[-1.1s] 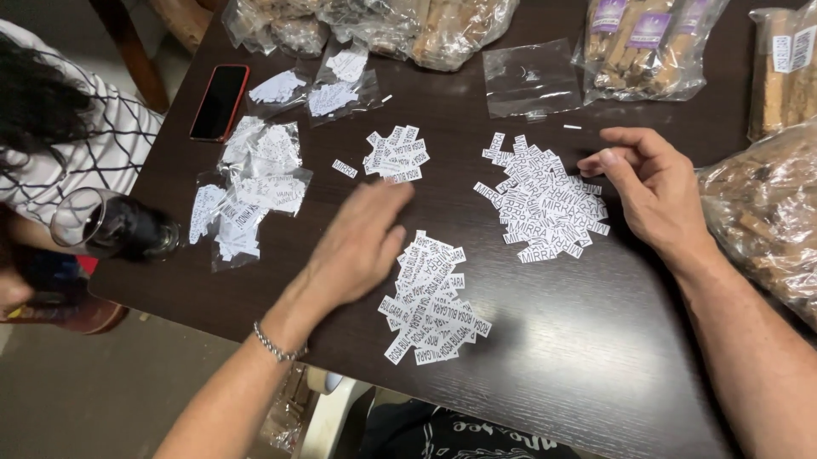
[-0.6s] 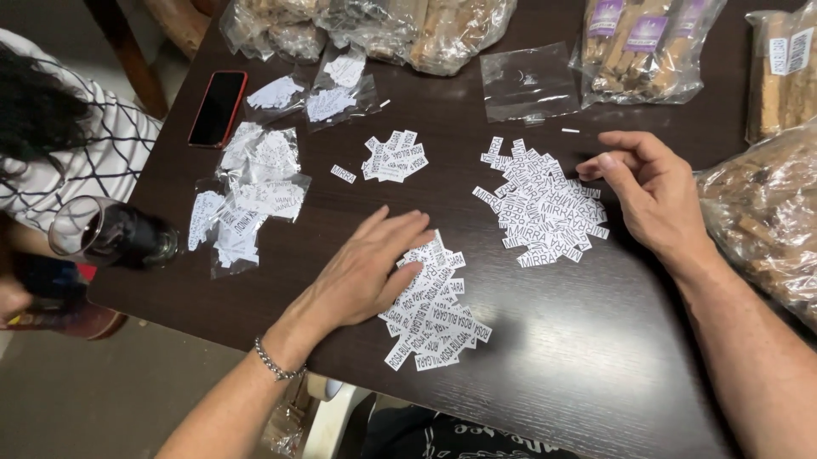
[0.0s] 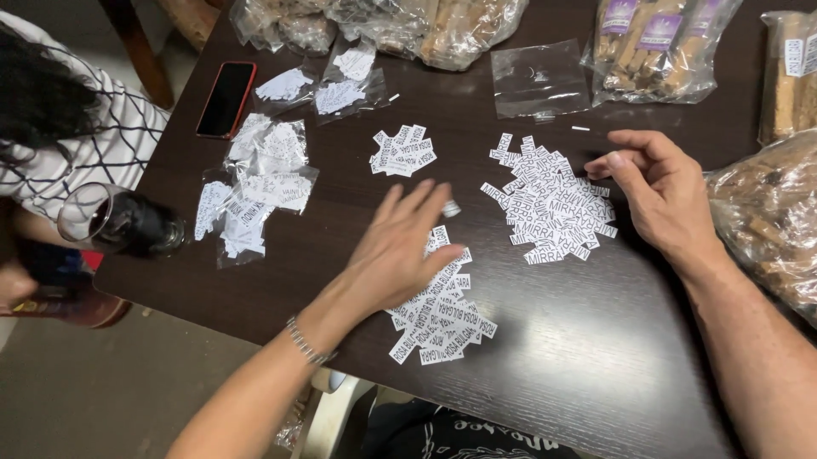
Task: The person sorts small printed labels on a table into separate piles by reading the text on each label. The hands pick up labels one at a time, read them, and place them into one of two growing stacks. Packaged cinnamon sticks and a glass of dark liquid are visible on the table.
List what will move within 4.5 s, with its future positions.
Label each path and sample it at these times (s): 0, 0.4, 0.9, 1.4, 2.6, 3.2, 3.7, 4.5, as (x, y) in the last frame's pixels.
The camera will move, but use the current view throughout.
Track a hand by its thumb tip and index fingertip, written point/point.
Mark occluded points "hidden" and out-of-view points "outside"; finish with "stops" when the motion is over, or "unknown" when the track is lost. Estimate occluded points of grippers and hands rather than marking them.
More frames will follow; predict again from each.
small bunch of mixed printed labels: (402, 150) (402, 141) (387, 153) (396, 157) (393, 156) (369, 160) (355, 158) (363, 159)
left hand: (465, 245)/(448, 187) (464, 197)/(441, 133) (394, 208)/(368, 149) (403, 182)/(420, 135) (395, 203)/(417, 155) (416, 190)/(445, 142) (398, 179)/(405, 127) (411, 170)/(465, 157)

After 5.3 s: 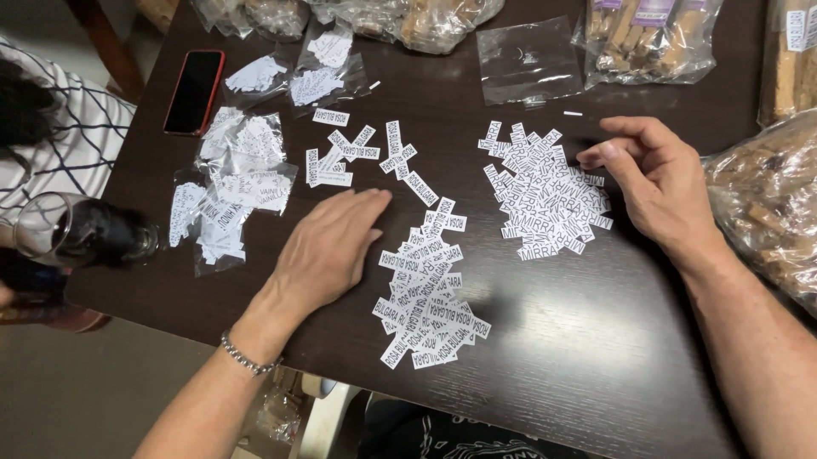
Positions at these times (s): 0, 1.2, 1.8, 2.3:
white Rosa Bulgara label: (393, 138) (394, 141) (393, 155) (409, 164)
left hand: (379, 229)/(387, 198) (416, 219)/(382, 141) (407, 223)/(378, 140) (351, 181)/(341, 123)

